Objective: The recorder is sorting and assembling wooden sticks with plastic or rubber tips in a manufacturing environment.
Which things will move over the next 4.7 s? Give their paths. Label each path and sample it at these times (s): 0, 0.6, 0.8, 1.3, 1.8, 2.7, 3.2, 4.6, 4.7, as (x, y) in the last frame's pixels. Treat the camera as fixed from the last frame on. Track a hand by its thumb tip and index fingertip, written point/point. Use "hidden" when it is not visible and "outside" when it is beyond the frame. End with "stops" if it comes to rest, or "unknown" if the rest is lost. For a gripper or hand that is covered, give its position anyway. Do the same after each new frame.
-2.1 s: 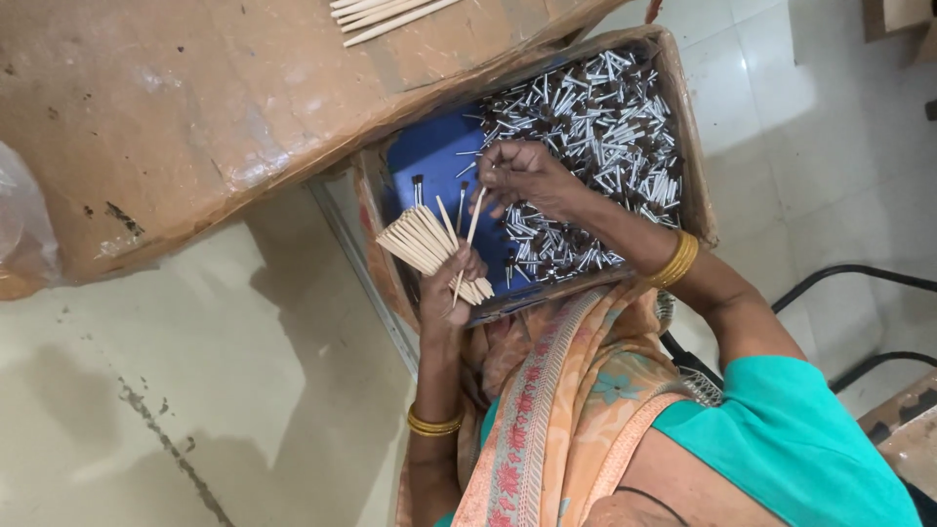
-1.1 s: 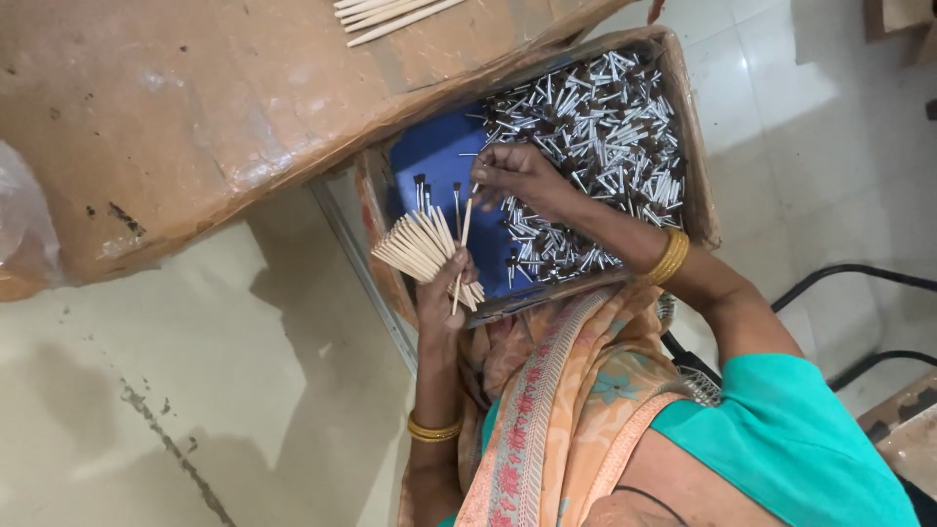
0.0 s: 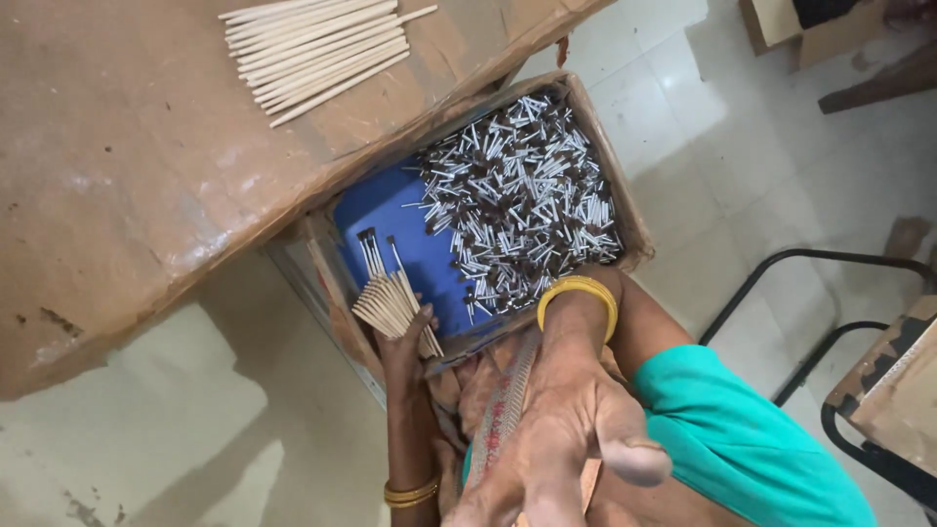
small wooden-handled brush: hidden hidden hidden hidden (432, 278) (414, 263) (414, 263) hidden hidden
small wooden-handled brush: hidden hidden hidden hidden hidden hidden (432, 281) (406, 266) (406, 266)
left hand: (428, 311)/(413, 297) (434, 301)/(425, 292) (438, 303)/(429, 291) (426, 298)/(418, 290) (430, 296)/(431, 284) (422, 300)/(413, 292) (432, 296)/(431, 290) stops
right hand: (457, 347)/(397, 378) (389, 346)/(349, 355) (380, 347)/(345, 350) (426, 222)/(423, 200) (440, 213)/(438, 218) (418, 212)/(420, 205) (434, 226)/(432, 229) (446, 216)/(442, 219) (445, 221)/(443, 223)

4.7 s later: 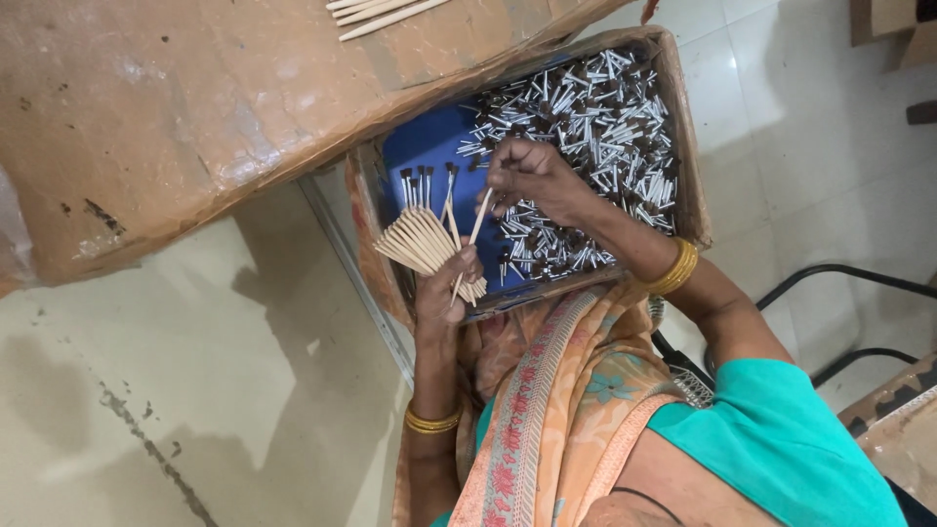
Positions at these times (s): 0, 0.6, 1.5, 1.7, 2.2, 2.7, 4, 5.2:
bundle of wooden sticks: (426, 250) (464, 246) (426, 248) (424, 249) (480, 250) (417, 248) (432, 251) (472, 264)
small wooden-handled brush: (476, 230) (463, 207) hidden hidden hidden hidden hidden hidden
small wooden-handled brush: hidden hidden (472, 232) (475, 236) (456, 215) hidden hidden hidden
right hand: (495, 171)/(492, 173) (472, 163)/(463, 149) (487, 174)/(483, 179) (486, 185)/(484, 188) (479, 167)/(464, 145) (481, 159)/(488, 153) (463, 164)/(451, 153) (472, 185)/(475, 193)

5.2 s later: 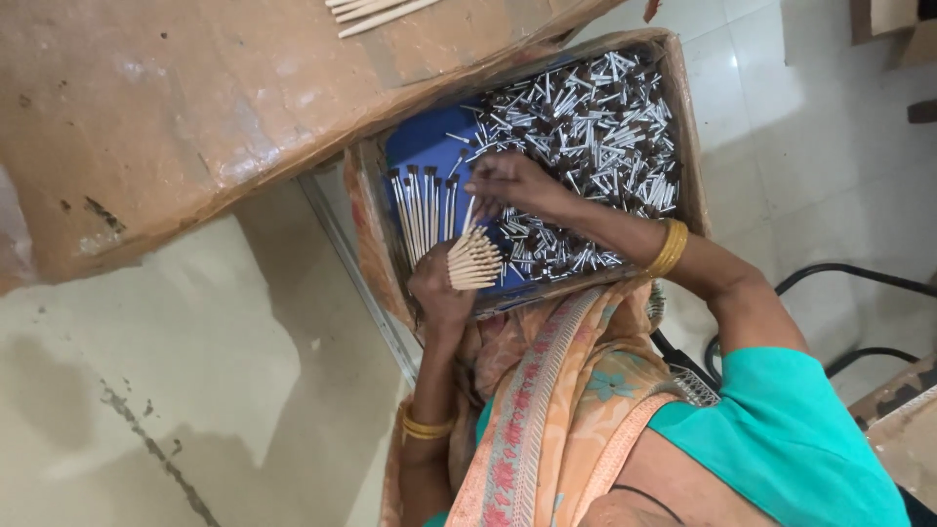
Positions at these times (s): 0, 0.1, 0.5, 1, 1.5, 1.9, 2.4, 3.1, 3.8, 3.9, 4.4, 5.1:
bundle of wooden sticks: (471, 262) (460, 264) (421, 251) (424, 249) (462, 267) (409, 253) (420, 250) (458, 241) (424, 249) (428, 248) (426, 268) (423, 252)
small wooden-handled brush: hidden hidden hidden hidden hidden hidden hidden hidden (468, 230) (473, 229) (449, 234) hidden
left hand: (473, 254)/(458, 243) (467, 257)/(448, 247) (457, 256)/(447, 247) (458, 251)/(464, 246) (469, 259)/(451, 254) (443, 255)/(434, 249) (459, 255)/(457, 241) (465, 257)/(455, 238) (458, 250)/(462, 238) (463, 249)/(465, 237) (452, 269)/(440, 255) (459, 255)/(462, 241)
right hand: (471, 184)/(475, 191) (457, 185)/(456, 188) (474, 167)/(467, 160) (489, 165)/(486, 171) (456, 180)/(461, 184) (457, 163)/(453, 150) (473, 177)/(469, 182) (489, 163)/(475, 150) (485, 171)/(475, 173) (486, 176)/(479, 178) (454, 176)/(461, 158) (484, 184)/(477, 187)

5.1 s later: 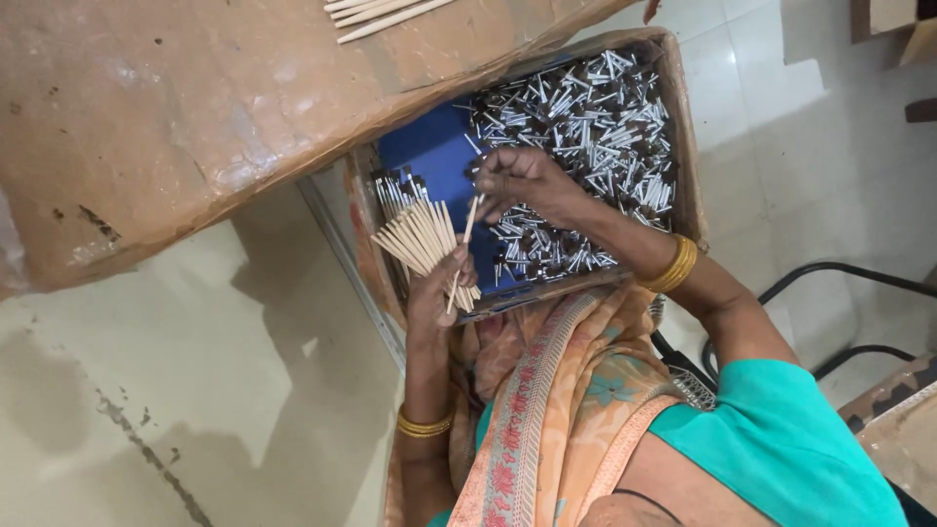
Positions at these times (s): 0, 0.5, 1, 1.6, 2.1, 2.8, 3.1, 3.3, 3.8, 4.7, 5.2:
bundle of wooden sticks: (423, 249) (431, 247) (418, 261) (425, 249) (454, 258) (406, 248) (417, 247) (420, 245) (422, 255) (434, 253) (424, 255)
small wooden-handled brush: hidden hidden hidden hidden hidden (444, 230) (465, 226) (470, 223) (475, 239) hidden hidden
left hand: (460, 252)/(462, 238) (474, 253)/(470, 240) (445, 261)/(439, 256) (457, 253)/(464, 245) (464, 257)/(457, 240) (443, 247)/(437, 236) (452, 248)/(457, 238) (463, 246)/(461, 237) (447, 256)/(441, 248) (468, 247)/(461, 240) (450, 257)/(444, 250)
right hand: (486, 180)/(479, 184) (491, 191)/(489, 197) (475, 155)/(473, 148) (487, 173)/(482, 177) (476, 186)/(478, 191) (465, 149)/(467, 142) (481, 167)/(479, 170) (481, 181)/(482, 180) (443, 155)/(441, 134) (474, 183)/(474, 186) (475, 176)/(458, 161)

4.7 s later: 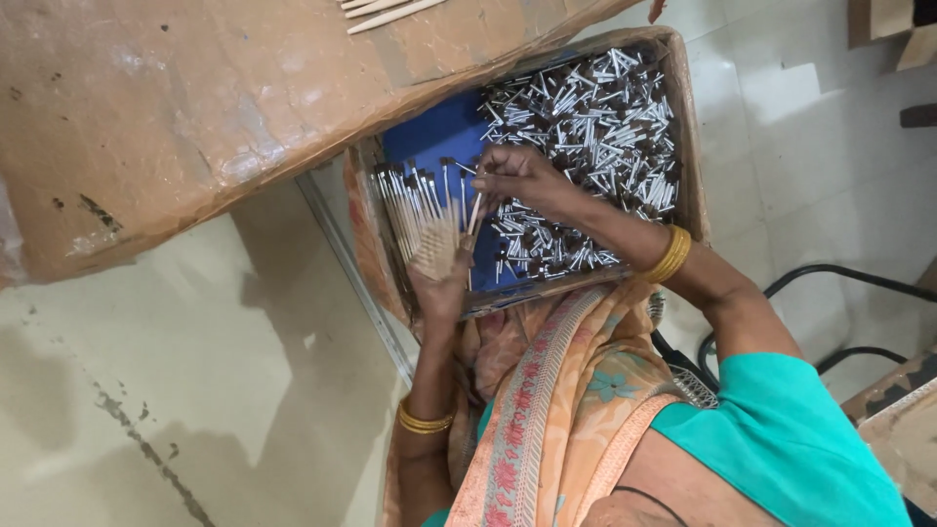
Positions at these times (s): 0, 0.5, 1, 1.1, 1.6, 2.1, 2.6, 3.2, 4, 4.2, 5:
bundle of wooden sticks: (436, 250) (426, 252) (429, 250) (434, 248) (423, 263) (423, 255) (441, 256) (400, 247) (421, 251) (428, 254) (416, 254)
left hand: (470, 245)/(463, 238) (451, 255)/(446, 248) (463, 249)/(462, 235) (474, 250)/(467, 234) (451, 260)/(446, 254) (457, 252)/(458, 242) (469, 256)/(462, 239) (419, 247)/(402, 224) (459, 245)/(460, 230) (462, 251)/(464, 237) (446, 250)/(430, 232)
right hand: (478, 181)/(477, 184) (478, 173)/(461, 159) (485, 173)/(483, 176) (486, 184)/(487, 187) (478, 172)/(483, 170) (481, 157)/(477, 165) (484, 176)/(485, 179) (434, 225)/(431, 221) (493, 156)/(490, 159) (496, 166)/(493, 171) (466, 164)/(466, 159)

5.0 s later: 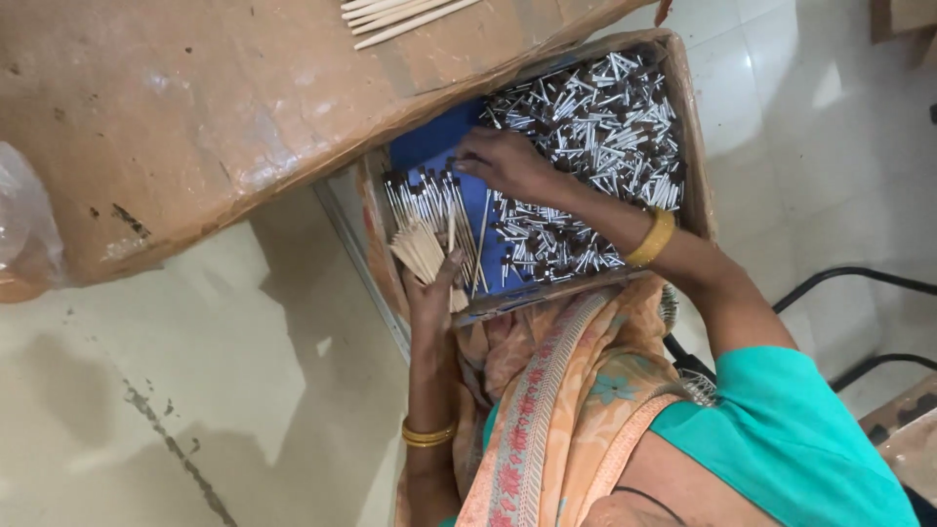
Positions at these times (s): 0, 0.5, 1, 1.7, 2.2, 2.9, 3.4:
bundle of wooden sticks: (423, 256) (430, 249) (482, 251) (425, 252) (432, 252) stops
left hand: (452, 252)/(436, 235) (466, 249)/(467, 236) (474, 263)/(470, 243) (461, 248)/(458, 234) (474, 250)/(470, 237) (458, 249)/(459, 247) (464, 248)/(471, 236)
right hand: (471, 167)/(471, 163) (488, 180)/(490, 180) (492, 173)/(495, 171) (489, 164)/(486, 166) (493, 180)/(496, 180) (489, 143)/(482, 134) (496, 169)/(497, 172)

